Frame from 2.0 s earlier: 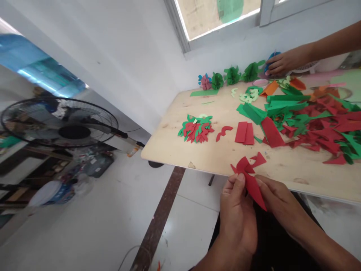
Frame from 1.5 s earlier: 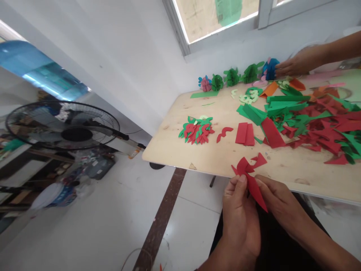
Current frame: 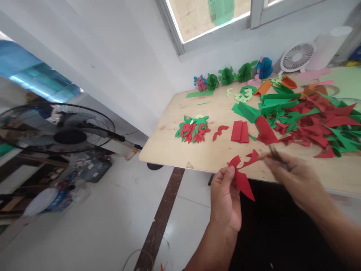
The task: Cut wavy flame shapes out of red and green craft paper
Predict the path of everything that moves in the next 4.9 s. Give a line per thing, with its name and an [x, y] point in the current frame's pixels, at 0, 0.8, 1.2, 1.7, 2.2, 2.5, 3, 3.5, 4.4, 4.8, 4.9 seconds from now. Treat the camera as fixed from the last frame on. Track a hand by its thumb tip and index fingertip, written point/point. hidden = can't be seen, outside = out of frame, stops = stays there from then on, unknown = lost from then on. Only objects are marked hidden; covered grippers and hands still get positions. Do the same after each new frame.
red paper wavy cutout: [240, 179] [248, 187] [251, 188] [245, 184] [236, 183] [236, 182] [235, 183] [234, 183] stops
small dark thread snips: [279, 158] [259, 177] [262, 176] [253, 177] [250, 178] stops
left hand: [234, 168]/[233, 173] [243, 169]/[242, 173] [246, 169]/[247, 170] [243, 170]/[237, 172] [248, 173]/[237, 172] [247, 172]/[236, 171] [248, 173]/[238, 171] [244, 173]/[237, 172] stops
right hand: [265, 155]/[261, 155] [255, 181]/[252, 180] [258, 180]/[255, 177] [257, 178]/[260, 193] [251, 180]/[259, 196] [251, 179]/[259, 196] [251, 177]/[258, 194] [250, 176]/[257, 195] [249, 180]/[257, 199] stops

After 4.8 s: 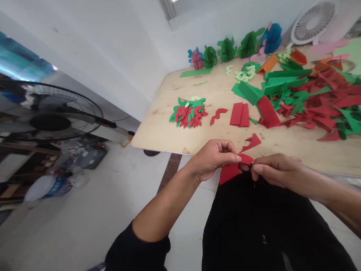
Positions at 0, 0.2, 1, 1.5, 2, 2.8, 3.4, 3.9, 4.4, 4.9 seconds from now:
red paper wavy cutout: [232, 169] [231, 169] [232, 168] [232, 168] [232, 169] [243, 161] [244, 153] [242, 150] [245, 151] [244, 152]
small dark thread snips: [249, 166] [249, 165] [251, 164] [250, 165] [250, 165] [269, 145] [265, 149] [256, 159] [254, 162] [252, 163]
left hand: [246, 160]/[238, 159] [245, 159]/[238, 157] [246, 160]/[238, 157] [246, 161]/[239, 159] [245, 160]/[238, 158] [246, 168]/[241, 171] [245, 161]/[242, 165] [241, 159]/[238, 162] [246, 162]/[240, 164] [243, 163]/[239, 165]
right hand: [250, 167]/[257, 184] [250, 168]/[257, 185] [251, 164]/[257, 183] [250, 165]/[257, 184] [251, 169]/[258, 186] [251, 149]/[257, 157] [248, 151]/[250, 156] [259, 159]/[254, 174] [254, 159]/[252, 178] [252, 160]/[252, 180]

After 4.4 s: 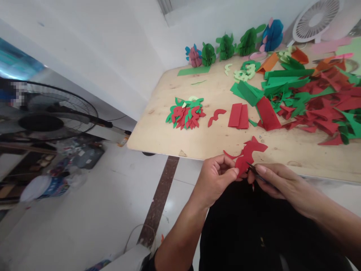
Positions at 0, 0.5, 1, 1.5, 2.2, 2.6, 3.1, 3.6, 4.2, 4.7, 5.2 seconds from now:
red paper wavy cutout: [244, 158] [243, 159] [243, 160] [244, 161] [244, 161] [244, 161] [244, 161] [242, 163] [249, 156] [238, 152] [242, 152]
small dark thread snips: [254, 169] [252, 170] [252, 171] [252, 172] [251, 172] [250, 172] [250, 170] [249, 169] [270, 156] [259, 150] [253, 170]
left hand: [245, 170]/[239, 171] [242, 171]/[237, 172] [241, 172]/[236, 173] [240, 173]/[236, 175] [240, 173]/[236, 176] [241, 174]/[236, 175] [241, 173]/[235, 176] [240, 173]/[237, 174] [248, 165]/[245, 168] [240, 162]/[236, 164] [243, 159]/[240, 161]
right hand: [253, 166]/[251, 185] [252, 167]/[251, 188] [251, 168]/[250, 188] [251, 170]/[251, 191] [251, 169]/[252, 190] [250, 170]/[253, 191] [249, 168]/[253, 190] [248, 170]/[253, 190] [252, 160]/[253, 164] [258, 155]/[249, 159] [252, 168]/[255, 184]

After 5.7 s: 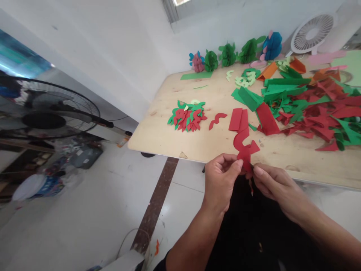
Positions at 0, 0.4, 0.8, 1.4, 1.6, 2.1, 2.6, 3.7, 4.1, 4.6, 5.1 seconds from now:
small dark thread snips: [253, 170] [253, 169] [253, 168] [253, 169] [253, 169] [252, 170] [253, 169] [253, 168] [253, 168] [257, 165] [271, 159]
right hand: [252, 167]/[255, 185] [253, 167]/[255, 184] [252, 166]/[251, 183] [252, 167]/[260, 186] [253, 168]/[261, 186] [252, 167]/[259, 185] [253, 167]/[261, 185] [253, 167]/[262, 184] [253, 165]/[265, 184] [257, 169]/[260, 181] [255, 162]/[255, 166]

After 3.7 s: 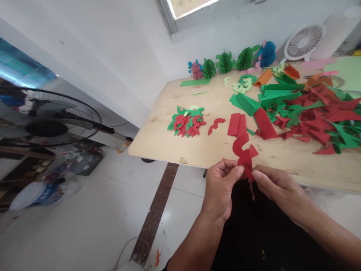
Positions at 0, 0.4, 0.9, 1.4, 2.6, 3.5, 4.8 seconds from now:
red paper wavy cutout: [244, 157] [244, 157] [240, 157] [245, 159] [201, 132] stops
small dark thread snips: [252, 173] [252, 173] [255, 170] [268, 164] [269, 154] [308, 151] hidden
jagged red paper scrap: [253, 151] [253, 151] [253, 151] [253, 151] [253, 151] [261, 164] hidden
left hand: [245, 167]/[242, 168] [245, 167]/[242, 169] [242, 165]/[239, 167] [248, 166]/[246, 169] [241, 163]/[239, 152] [267, 169]/[261, 146] [238, 132]/[234, 124]
right hand: [251, 171]/[260, 189] [251, 170]/[263, 189] [255, 174]/[259, 186] [253, 167]/[253, 171] [260, 154]/[255, 153] [293, 149]/[286, 148] unknown

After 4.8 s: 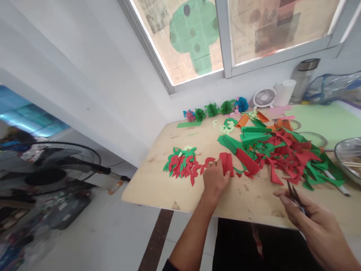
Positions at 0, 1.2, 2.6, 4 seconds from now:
small dark thread snips: hidden [244, 178] [235, 202] [226, 192]
folded red paper strip: [223, 161] [225, 176] [203, 181] [203, 182]
folded red paper strip: [230, 164] [233, 178] [218, 168] [218, 168]
left hand: [226, 171]/[221, 163] [226, 199]/[231, 197] [212, 181]/[213, 181] [212, 180]/[216, 186]

